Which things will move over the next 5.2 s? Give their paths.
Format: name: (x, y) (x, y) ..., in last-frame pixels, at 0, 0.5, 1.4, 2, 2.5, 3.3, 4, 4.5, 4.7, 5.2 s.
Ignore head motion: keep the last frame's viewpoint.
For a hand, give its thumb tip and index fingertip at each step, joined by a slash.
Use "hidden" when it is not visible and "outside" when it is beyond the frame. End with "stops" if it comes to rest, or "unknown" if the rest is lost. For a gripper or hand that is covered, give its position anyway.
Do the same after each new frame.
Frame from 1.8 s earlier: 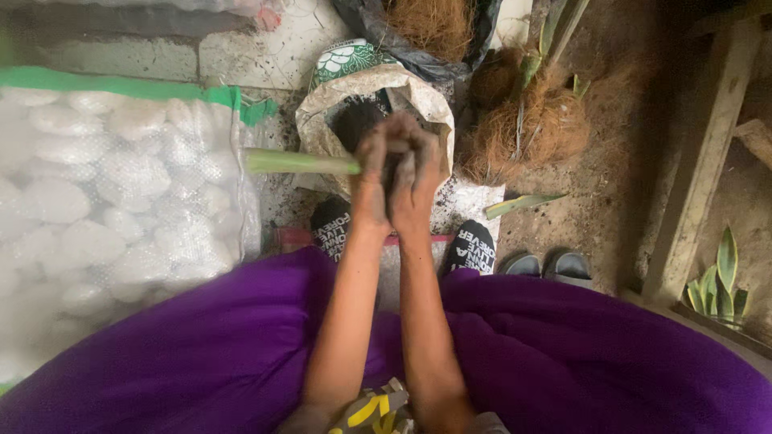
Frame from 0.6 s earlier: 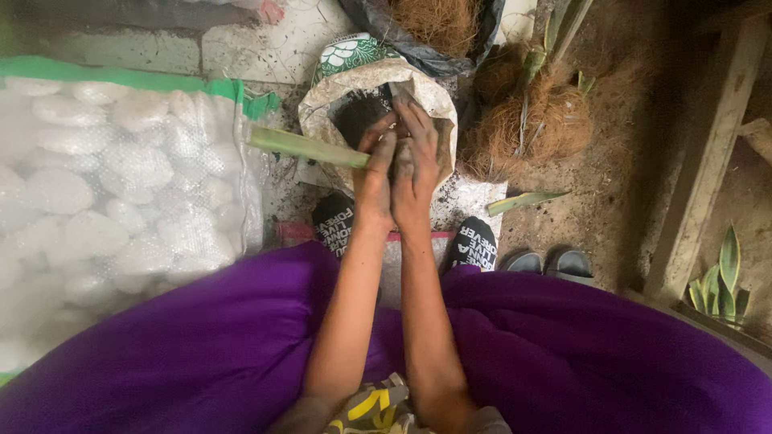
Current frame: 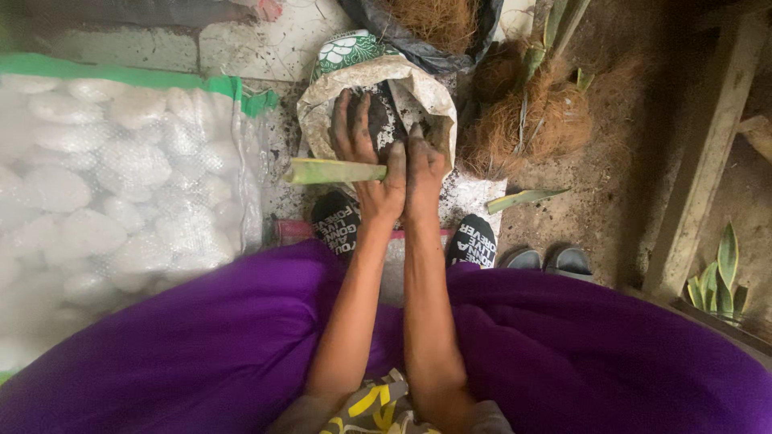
snake plant cutting with soil ball: (372, 172) (420, 129) (371, 166) (345, 145) (367, 181) (354, 172) (367, 173) (363, 167) (342, 159) (343, 162)
left hand: (398, 141)/(365, 99) (410, 140)/(414, 108) (396, 136)/(378, 100) (370, 122)/(393, 115) (387, 145)/(412, 130) (390, 151)/(385, 101) (403, 139)/(391, 108) (398, 142)/(382, 99) (381, 146)/(374, 105) (382, 143)/(376, 102)
right hand: (419, 136)/(395, 152) (465, 137)/(442, 133) (432, 135)/(402, 115) (427, 159)/(445, 100) (479, 141)/(442, 93) (428, 131)/(427, 94) (415, 141)/(424, 92) (411, 142)/(423, 95) (407, 145)/(420, 98) (419, 149)/(430, 93)

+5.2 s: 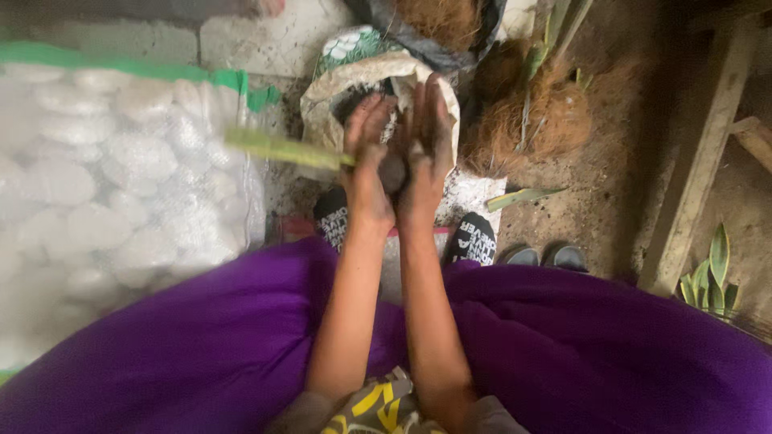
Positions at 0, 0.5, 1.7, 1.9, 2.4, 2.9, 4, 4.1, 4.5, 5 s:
snake plant cutting with soil ball: (346, 160) (308, 172) (320, 153) (349, 146) (359, 149) (357, 145) (342, 133) (331, 131) (349, 132) (367, 160)
left hand: (385, 142)/(379, 100) (330, 141)/(337, 118) (344, 129)/(333, 113) (380, 142)/(343, 113) (396, 149)/(379, 131) (386, 140)/(359, 126) (341, 112)/(374, 131) (330, 117)/(369, 132) (379, 129)/(389, 120) (391, 150)/(392, 129)
right hand: (424, 147)/(434, 91) (430, 122)/(424, 98) (374, 99)/(407, 96) (404, 105)/(425, 97) (436, 128)/(435, 146) (428, 152)/(430, 133) (391, 180)/(383, 143) (395, 168)/(380, 141) (399, 127)/(406, 103) (444, 133)/(406, 110)

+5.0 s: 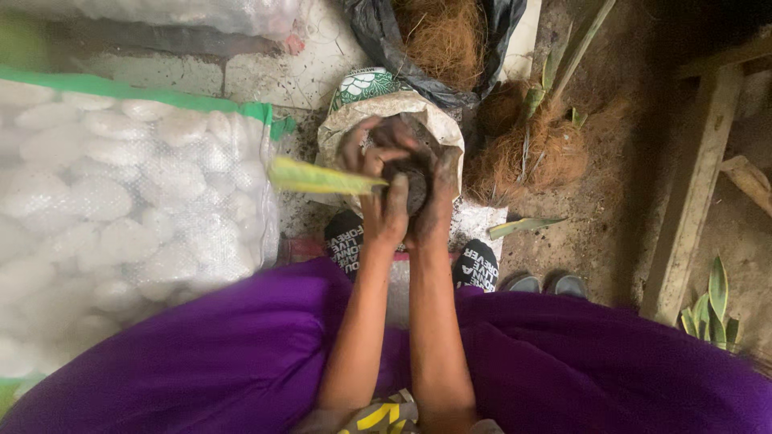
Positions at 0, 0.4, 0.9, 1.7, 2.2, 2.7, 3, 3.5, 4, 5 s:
snake plant cutting with soil ball: (376, 186) (379, 162) (367, 173) (367, 180) (368, 192) (370, 187) (356, 179) (371, 187) (361, 178) (362, 186)
left hand: (401, 177)/(401, 158) (390, 158)/(396, 134) (402, 158)/(397, 129) (394, 155)/(358, 124) (398, 169)/(402, 136) (388, 160)/(364, 120) (390, 152)/(388, 133) (397, 163)/(409, 148) (376, 149)/(355, 124) (380, 150)/(371, 125)
right hand: (450, 163)/(414, 141) (463, 169)/(430, 168) (415, 170)/(443, 135) (410, 168)/(400, 169) (418, 167)/(448, 127) (404, 164)/(394, 164) (419, 164)/(402, 150) (430, 159)/(429, 129) (414, 163)/(399, 162) (426, 166)/(415, 162)

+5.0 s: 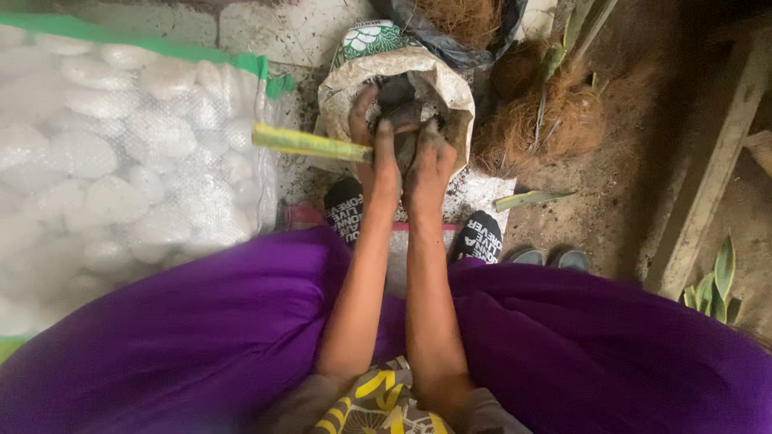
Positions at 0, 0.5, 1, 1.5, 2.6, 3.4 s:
left hand: (385, 114)/(375, 86) (397, 132)/(401, 110) (388, 131)/(371, 92) (394, 127)/(404, 100) (396, 123)/(408, 104) (387, 119)/(379, 89)
right hand: (432, 133)/(421, 128) (441, 116)/(444, 101) (431, 129)/(396, 130) (426, 126)/(425, 101) (430, 128)/(426, 108) (438, 135)/(409, 141)

